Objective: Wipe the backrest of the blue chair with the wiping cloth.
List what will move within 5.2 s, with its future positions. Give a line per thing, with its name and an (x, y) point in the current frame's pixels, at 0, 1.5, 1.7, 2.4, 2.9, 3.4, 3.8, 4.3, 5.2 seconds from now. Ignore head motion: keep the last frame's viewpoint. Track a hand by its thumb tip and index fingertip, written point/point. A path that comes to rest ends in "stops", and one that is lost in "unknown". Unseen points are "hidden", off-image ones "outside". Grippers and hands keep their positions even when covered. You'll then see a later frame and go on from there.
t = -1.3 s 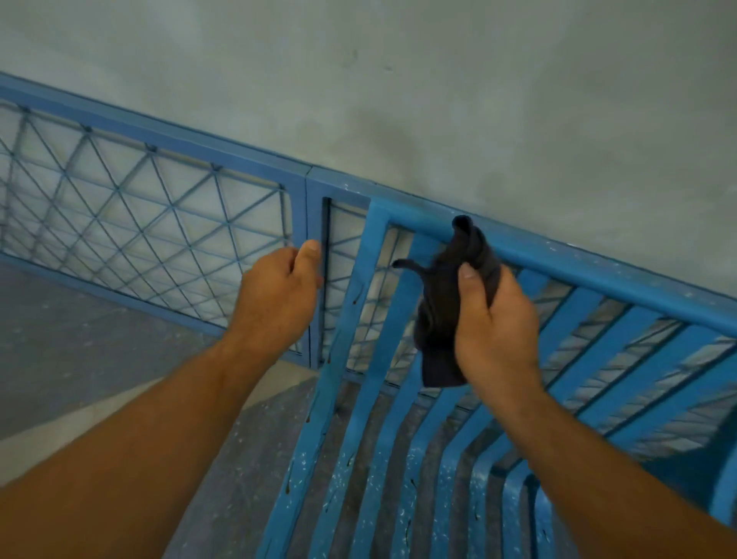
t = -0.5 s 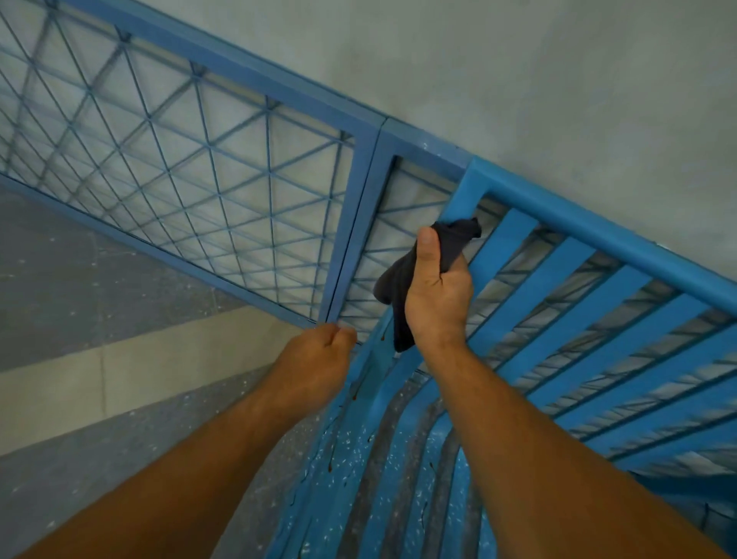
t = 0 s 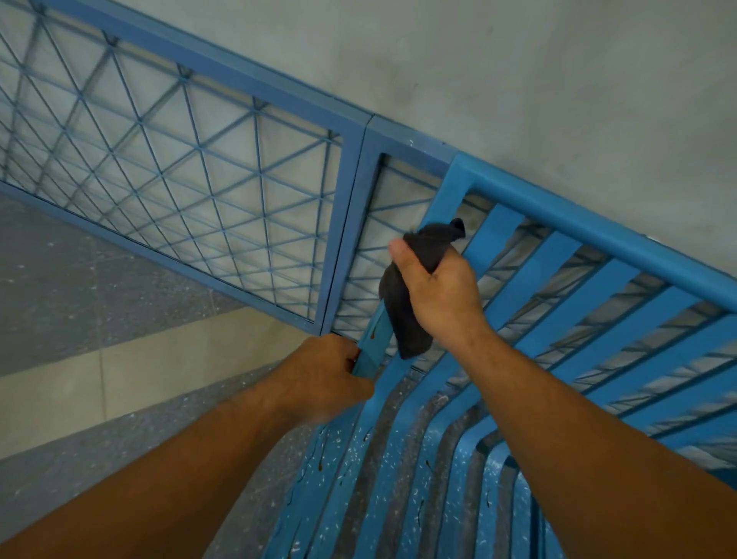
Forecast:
dark grey wiping cloth: (409, 286) (377, 370) (390, 378) (383, 339) (407, 284) (383, 311) (394, 338) (403, 316) (395, 304)
left hand: (373, 385)/(363, 380) (298, 394)/(293, 393) (297, 391)/(290, 388) (290, 366)/(288, 366) (298, 359)/(289, 359) (381, 270)/(360, 224) (388, 290)/(391, 283) (376, 278)/(373, 268) (315, 279)/(304, 268)
right hand: (397, 239)/(406, 253) (359, 323)/(374, 359) (364, 321)/(393, 364) (380, 320)/(404, 327) (393, 274)/(422, 278) (369, 319)/(404, 299) (399, 311)/(411, 304) (441, 321)/(445, 312) (386, 283)/(408, 288)

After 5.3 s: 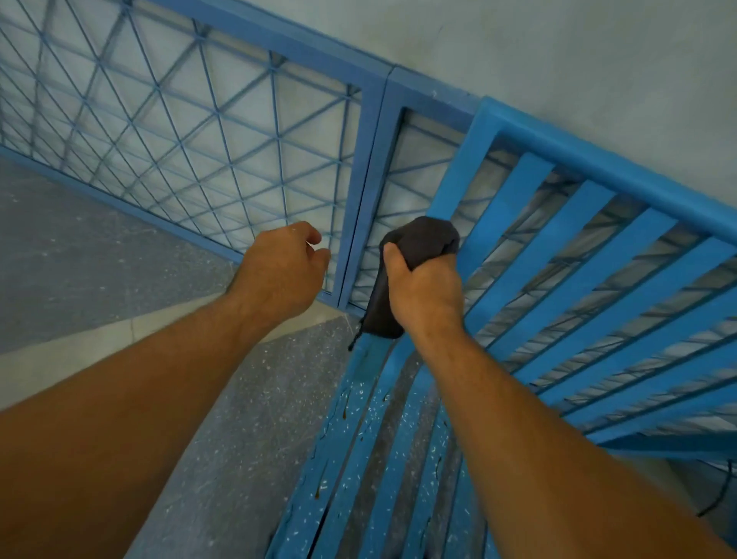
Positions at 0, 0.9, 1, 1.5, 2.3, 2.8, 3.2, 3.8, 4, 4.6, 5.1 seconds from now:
dark grey wiping cloth: (405, 259) (383, 316) (377, 332) (370, 348) (367, 350) (363, 378) (391, 317) (387, 327) (387, 338) (383, 343) (370, 372)
left hand: (324, 240)/(314, 231) (319, 307)/(314, 313) (321, 309)/(315, 316) (325, 320)/(315, 330) (295, 329)/(286, 344) (338, 332)/(351, 334) (407, 326)/(388, 325) (398, 327)/(377, 329) (396, 347)/(374, 338) (409, 346)/(374, 337) (396, 367)/(367, 379)
right hand: (392, 238)/(426, 253) (380, 294)/(373, 333) (365, 316)/(362, 328) (354, 330)/(368, 332) (363, 380)/(359, 349) (362, 335)/(347, 318) (462, 250)/(466, 235) (419, 200)/(429, 198) (419, 202)/(428, 203) (416, 225)/(417, 256) (401, 260)/(391, 303)

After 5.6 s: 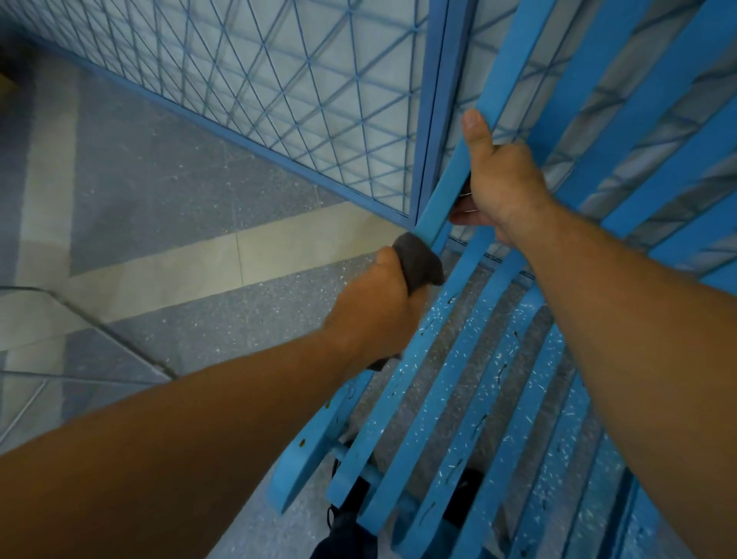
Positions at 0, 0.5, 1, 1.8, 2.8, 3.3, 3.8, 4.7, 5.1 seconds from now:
dark grey wiping cloth: (415, 272) (400, 299) (409, 280) (372, 341) (374, 323) (376, 345) (334, 408) (356, 379) (355, 389)
left hand: (429, 279)/(406, 266) (412, 319)/(391, 267) (430, 274)/(404, 287) (380, 363)/(361, 321) (383, 316)/(358, 331) (389, 318)/(363, 352) (345, 429)/(334, 395) (359, 330)/(366, 280) (361, 346)/(351, 330)
right hand: (468, 109)/(455, 167) (470, 111)/(454, 167) (456, 153)/(438, 178) (446, 169)/(419, 206) (421, 210)/(411, 245) (419, 211)/(412, 246) (422, 232)/(421, 261) (369, 373)/(377, 357) (396, 381)/(399, 360)

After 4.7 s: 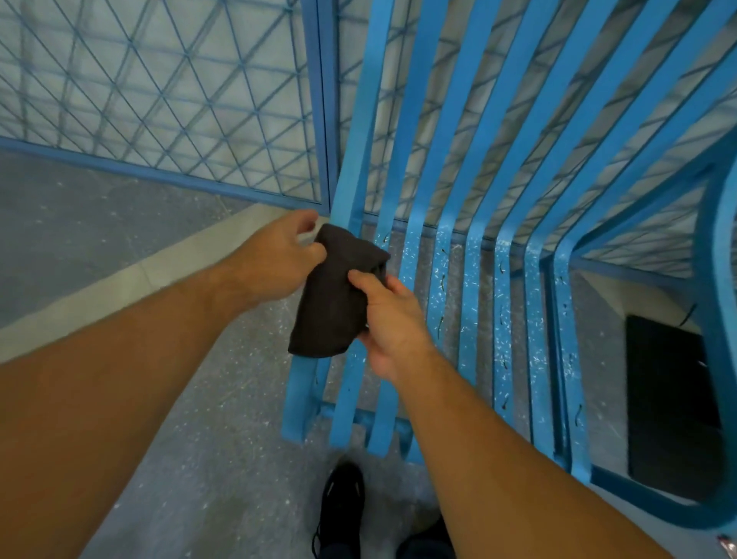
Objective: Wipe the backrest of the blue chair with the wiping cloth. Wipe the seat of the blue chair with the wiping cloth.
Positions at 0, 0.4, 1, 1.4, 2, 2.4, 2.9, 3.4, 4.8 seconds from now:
dark grey wiping cloth: (334, 290) (336, 296) (505, 419) (619, 507) (587, 463) (576, 452) (555, 414) (560, 417) (563, 396)
left hand: (325, 241)/(317, 204) (331, 254)/(317, 246) (492, 377)/(481, 366) (599, 454)/(584, 435) (583, 453)/(573, 457) (561, 405)/(575, 418) (518, 365)/(505, 349) (524, 360)/(496, 352) (507, 356)/(499, 345)
right hand: (345, 275)/(346, 267) (369, 275)/(366, 260) (532, 389)/(533, 386) (653, 491)/(658, 489) (614, 452)/(616, 420) (576, 443)/(580, 445) (571, 396)/(579, 412) (561, 403)/(572, 416) (562, 390)/(581, 381)

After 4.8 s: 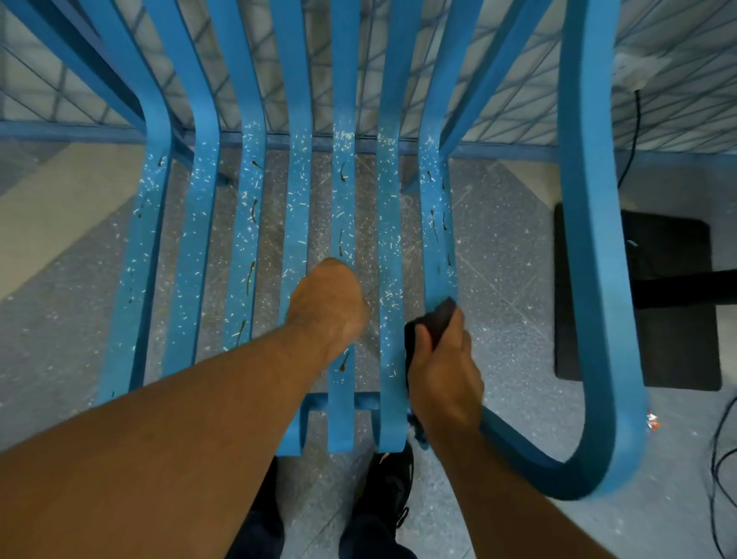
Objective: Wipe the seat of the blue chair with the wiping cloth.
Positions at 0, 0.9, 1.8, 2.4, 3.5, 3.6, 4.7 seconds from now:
dark grey wiping cloth: (426, 332) (428, 342) (426, 327) (422, 277) (421, 259) (419, 234) (415, 196)
left hand: (351, 295)/(341, 281) (351, 300)/(343, 286) (354, 291)/(348, 289) (350, 292)/(350, 295) (348, 249)/(342, 244) (349, 250)/(343, 242) (346, 224)/(347, 218)
right hand: (419, 326)/(452, 307) (418, 334)/(447, 324) (421, 316)/(445, 315) (426, 267)/(453, 252) (423, 235)/(440, 261) (424, 208)/(438, 237) (424, 173)/(442, 173)

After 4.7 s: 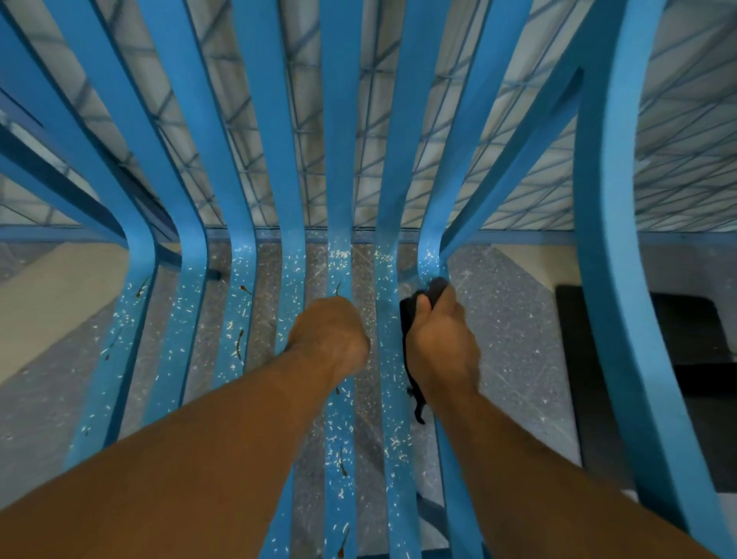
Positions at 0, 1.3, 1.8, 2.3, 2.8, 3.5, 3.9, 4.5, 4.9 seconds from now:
dark grey wiping cloth: (417, 313) (415, 303) (416, 269) (417, 291) (414, 259) (438, 428) outside outside outside
left hand: (343, 350)/(343, 347) (343, 347)/(345, 345) (344, 346)/(343, 347) (345, 349)/(344, 348) (345, 345)/(343, 344) (349, 350)/(336, 362) (348, 455)/(326, 422) outside outside
right hand: (426, 292)/(444, 286) (424, 276)/(438, 300) (439, 230)/(437, 242) (426, 274)/(443, 267) (430, 225)/(436, 230) (416, 431)/(450, 402) (448, 558)/(477, 490) outside outside

